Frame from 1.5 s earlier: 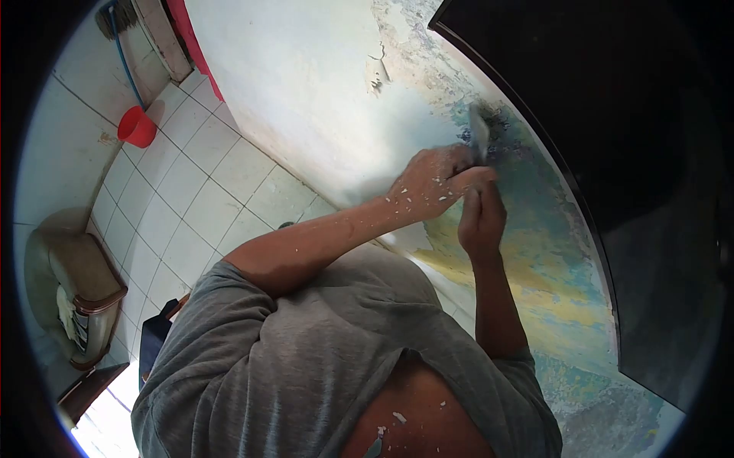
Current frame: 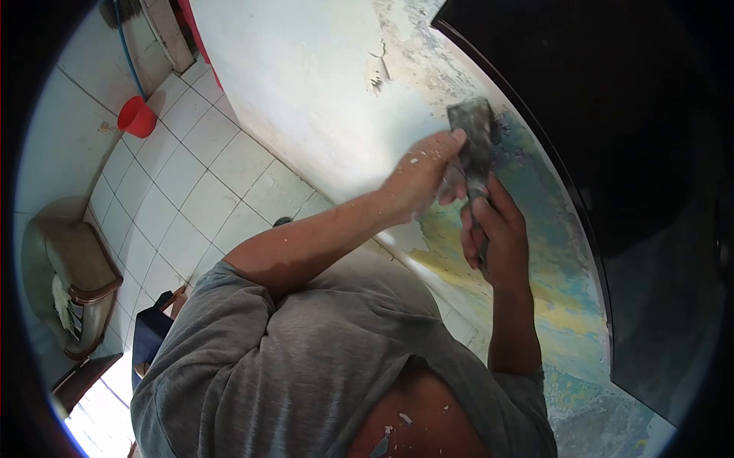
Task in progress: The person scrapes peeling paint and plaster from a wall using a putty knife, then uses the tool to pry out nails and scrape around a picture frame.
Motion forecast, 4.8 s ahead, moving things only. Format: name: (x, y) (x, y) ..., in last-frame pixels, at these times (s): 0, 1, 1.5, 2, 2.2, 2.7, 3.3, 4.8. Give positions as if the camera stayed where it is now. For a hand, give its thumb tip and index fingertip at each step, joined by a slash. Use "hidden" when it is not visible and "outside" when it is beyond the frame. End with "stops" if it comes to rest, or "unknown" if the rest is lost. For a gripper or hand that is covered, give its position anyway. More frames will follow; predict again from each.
metal putty knife with green handle: (476, 169) (471, 159) (461, 165) (474, 215) (479, 215) (469, 200) (465, 190) (472, 210)
left hand: (454, 124)/(467, 148) (454, 121)/(463, 146) (460, 146)/(452, 166) (463, 185)/(466, 198) (463, 178)/(469, 193) (451, 166)/(461, 183) (446, 158)/(458, 172) (460, 177)/(485, 201)
right hand: (478, 201)/(470, 173) (469, 190)/(464, 158) (461, 194)/(464, 160) (476, 239)/(470, 210) (484, 232)/(472, 209) (476, 219)/(461, 199) (475, 208)/(458, 194) (487, 224)/(467, 197)

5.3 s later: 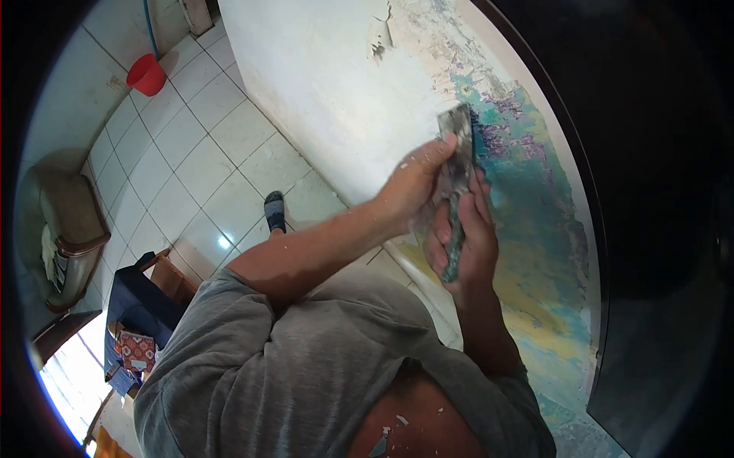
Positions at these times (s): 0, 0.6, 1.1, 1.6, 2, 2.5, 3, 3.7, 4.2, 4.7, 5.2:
metal putty knife with green handle: (458, 179) (467, 195) (460, 184) (459, 187) (465, 175) (453, 172) (446, 151) (452, 210) (454, 183) (464, 201) (459, 188)
left hand: (444, 137)/(475, 165) (459, 150)/(482, 174) (450, 142)/(476, 161) (444, 137)/(478, 166) (450, 129)/(476, 155) (446, 124)/(470, 157) (439, 116)/(463, 142) (460, 222)/(443, 168) (459, 198)/(442, 146) (469, 203)/(455, 147) (464, 207)/(446, 161)
right hand: (469, 194)/(455, 165) (476, 213)/(464, 178) (470, 200)/(460, 168) (472, 209)/(455, 171) (471, 196)/(458, 159) (457, 188)/(446, 154) (458, 168)/(445, 138) (464, 229)/(441, 208) (465, 207)/(445, 193) (475, 214)/(449, 196) (476, 214)/(445, 195)

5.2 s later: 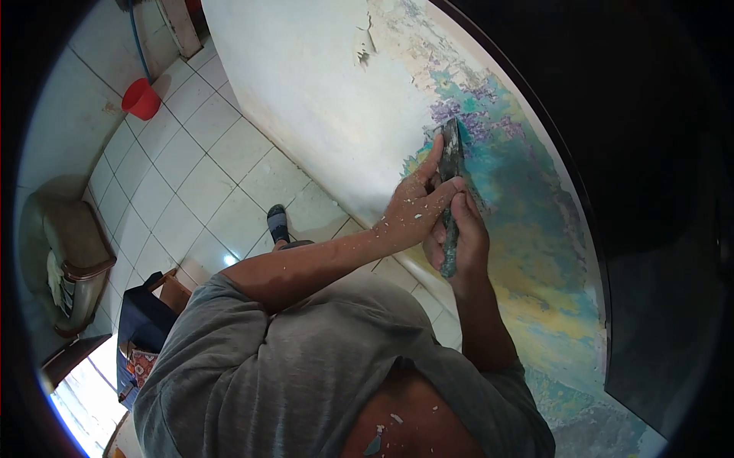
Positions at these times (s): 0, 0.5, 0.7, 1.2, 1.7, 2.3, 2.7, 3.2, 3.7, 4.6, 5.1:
metal putty knife with green handle: (450, 175) (450, 170) (458, 183) (442, 169) (445, 162) (430, 166) (441, 164) (441, 169) (446, 168) (380, 92) (444, 169)
left hand: (456, 193)/(435, 153) (457, 181)/(432, 138) (465, 190)/(440, 146) (447, 179)/(429, 148) (452, 175)/(428, 137) (436, 177)/(417, 138) (447, 172)/(424, 136) (437, 173)/(418, 133) (447, 179)/(428, 136) (390, 95)/(365, 69) (451, 171)/(422, 127)
right hand: (467, 196)/(437, 183) (466, 194)/(437, 185) (473, 194)/(442, 186) (455, 186)/(426, 171) (461, 181)/(427, 168) (446, 200)/(430, 173) (454, 194)/(435, 168) (452, 198)/(434, 171) (454, 198)/(433, 173) (394, 120)/(380, 101) (458, 195)/(439, 173)

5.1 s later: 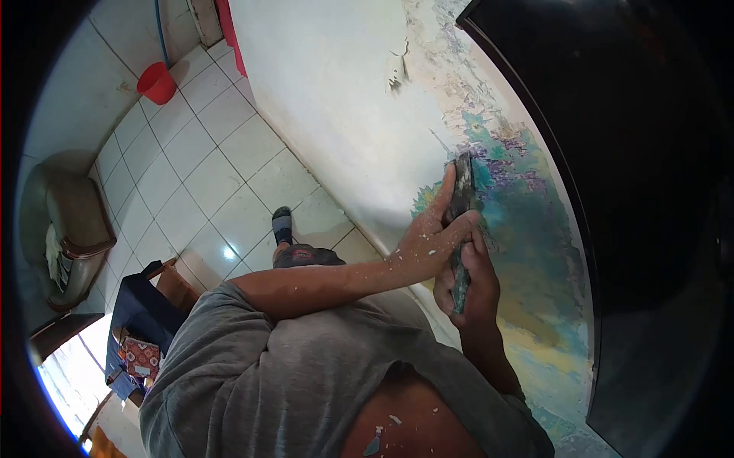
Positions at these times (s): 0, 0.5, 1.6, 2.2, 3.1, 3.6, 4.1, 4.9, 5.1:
metal putty knife with green handle: (462, 210) (452, 202) (443, 207) (431, 194) (437, 196) (432, 179) (436, 195) (439, 208) (444, 183)
left hand: (469, 213)/(445, 163) (460, 208)/(446, 172) (442, 185)/(447, 194) (437, 169)/(439, 183) (438, 174)/(435, 176) (434, 152)/(440, 168) (442, 164)/(442, 176) (442, 172)/(449, 183) (444, 148)/(454, 166)
right hand: (474, 239)/(456, 211) (454, 236)/(446, 206) (435, 227)/(424, 207) (414, 213)/(404, 205) (418, 210)/(408, 206) (415, 200)/(406, 191) (418, 212)/(410, 205) (424, 222)/(414, 213) (431, 204)/(421, 194)

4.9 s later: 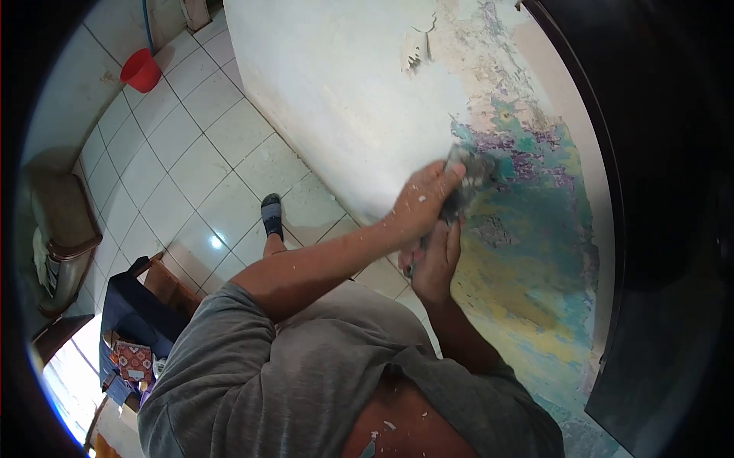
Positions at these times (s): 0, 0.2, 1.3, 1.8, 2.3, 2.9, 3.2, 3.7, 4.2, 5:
metal putty knife with green handle: (456, 199) (464, 173) (465, 195) (471, 182) (469, 172) (481, 166) (472, 188) (463, 206) (465, 198) (469, 173)
left hand: (463, 161)/(465, 172) (469, 136)/(474, 154) (472, 156)/(472, 178) (475, 139)/(477, 163) (471, 132)/(473, 156) (479, 123)/(475, 142) (477, 138)/(475, 156) (467, 173)/(474, 204) (462, 170)/(469, 191) (470, 141)/(474, 180)
right hand: (441, 213)/(428, 204) (448, 195)/(436, 183) (446, 214)/(438, 203) (446, 209)/(438, 197) (448, 196)/(438, 188) (460, 190)/(453, 175) (452, 207)/(442, 197) (462, 224)/(451, 198) (463, 220)/(450, 201) (468, 195)/(454, 185)

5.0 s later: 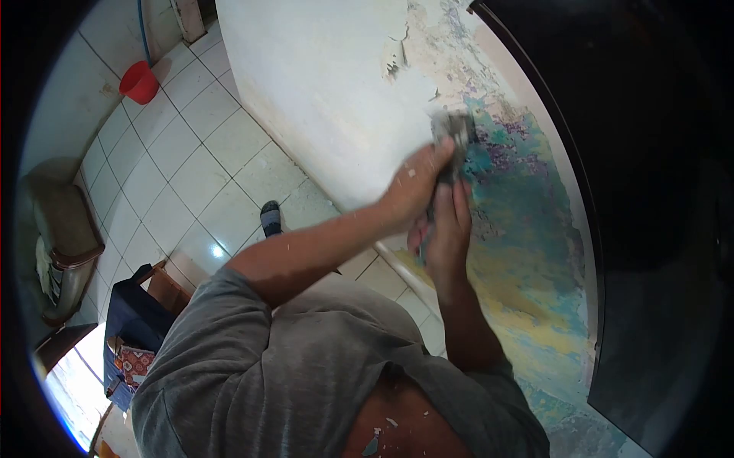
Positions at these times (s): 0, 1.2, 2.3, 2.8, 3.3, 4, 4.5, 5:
metal putty knife with green handle: (447, 167) (434, 130) (443, 159) (438, 160) (436, 168) (427, 157) (425, 135) (422, 126)
left hand: (445, 138)/(454, 174) (427, 95)/(440, 135) (443, 137)/(443, 163) (439, 131)/(438, 157) (436, 141)/(435, 161) (423, 122)/(423, 141) (432, 104)/(433, 135) (418, 101)/(419, 125)
right hand: (447, 188)/(435, 180) (430, 145)/(416, 134) (436, 176)/(425, 167) (427, 179)/(420, 157) (421, 183)/(420, 155) (413, 174)/(413, 145) (405, 161)/(405, 135) (399, 155)/(404, 126)

